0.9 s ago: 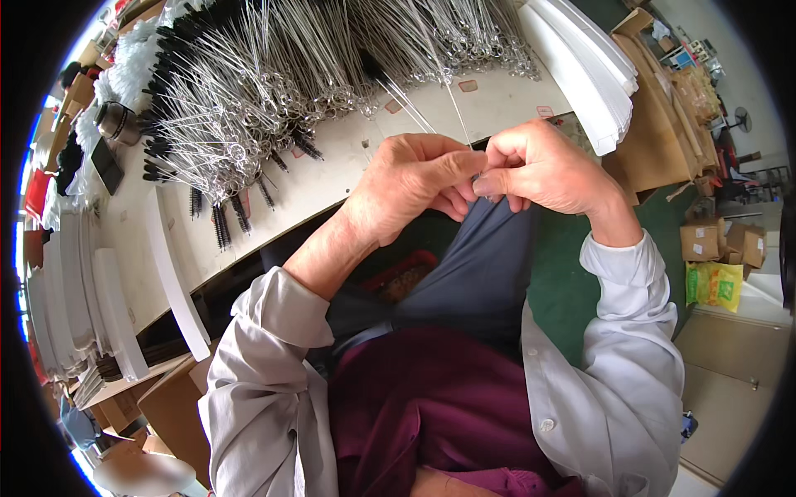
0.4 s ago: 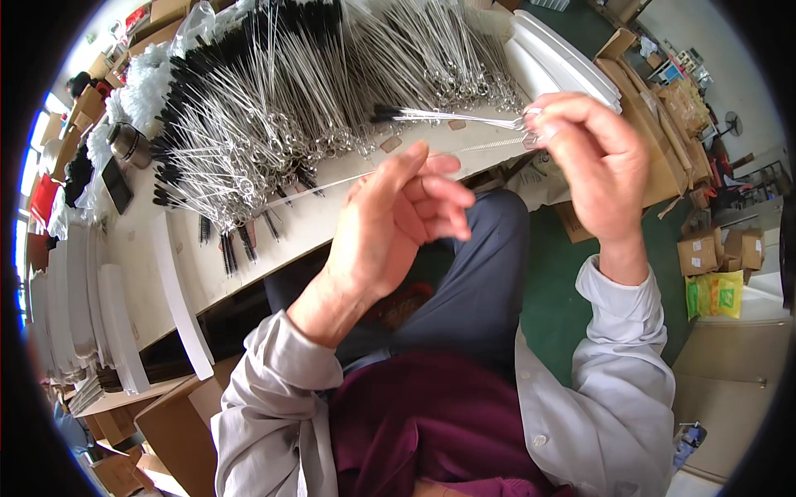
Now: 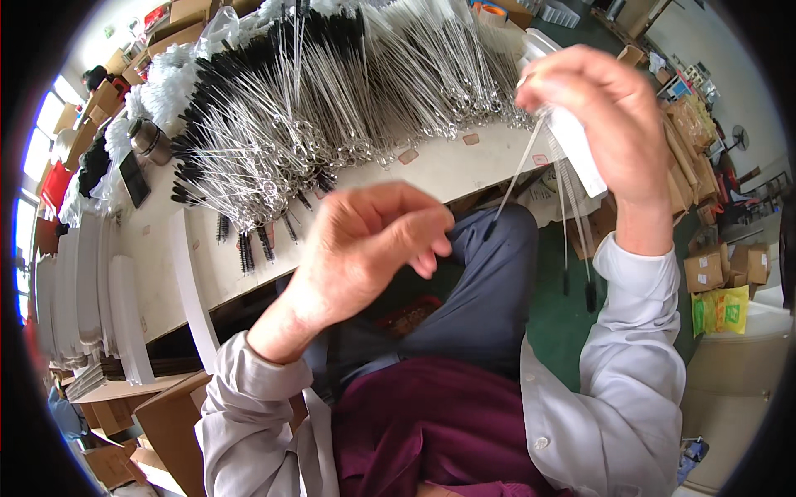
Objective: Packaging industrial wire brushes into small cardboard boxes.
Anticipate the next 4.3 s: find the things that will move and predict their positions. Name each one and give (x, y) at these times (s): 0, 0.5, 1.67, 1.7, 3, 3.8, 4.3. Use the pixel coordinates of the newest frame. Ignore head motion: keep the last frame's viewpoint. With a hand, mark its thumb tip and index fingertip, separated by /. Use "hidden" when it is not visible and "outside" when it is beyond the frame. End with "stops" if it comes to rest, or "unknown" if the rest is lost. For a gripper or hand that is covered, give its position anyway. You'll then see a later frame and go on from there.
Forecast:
bunch of black-tipped wire brushes: (553, 193) (376, 257) (440, 245) (438, 246) (473, 197) (476, 158) (468, 149)
left hand: (432, 216)/(447, 226) (423, 169)/(423, 170) (356, 268)/(355, 251) (363, 271)/(363, 256) (432, 279)/(435, 292) (437, 141)/(429, 133) (444, 144)/(435, 148)
right hand: (548, 80)/(530, 87) (442, 155)/(437, 166) (414, 253)/(413, 256) (411, 259)/(410, 262) (480, 185)/(457, 190) (471, 134)/(458, 141) (457, 140)/(444, 147)

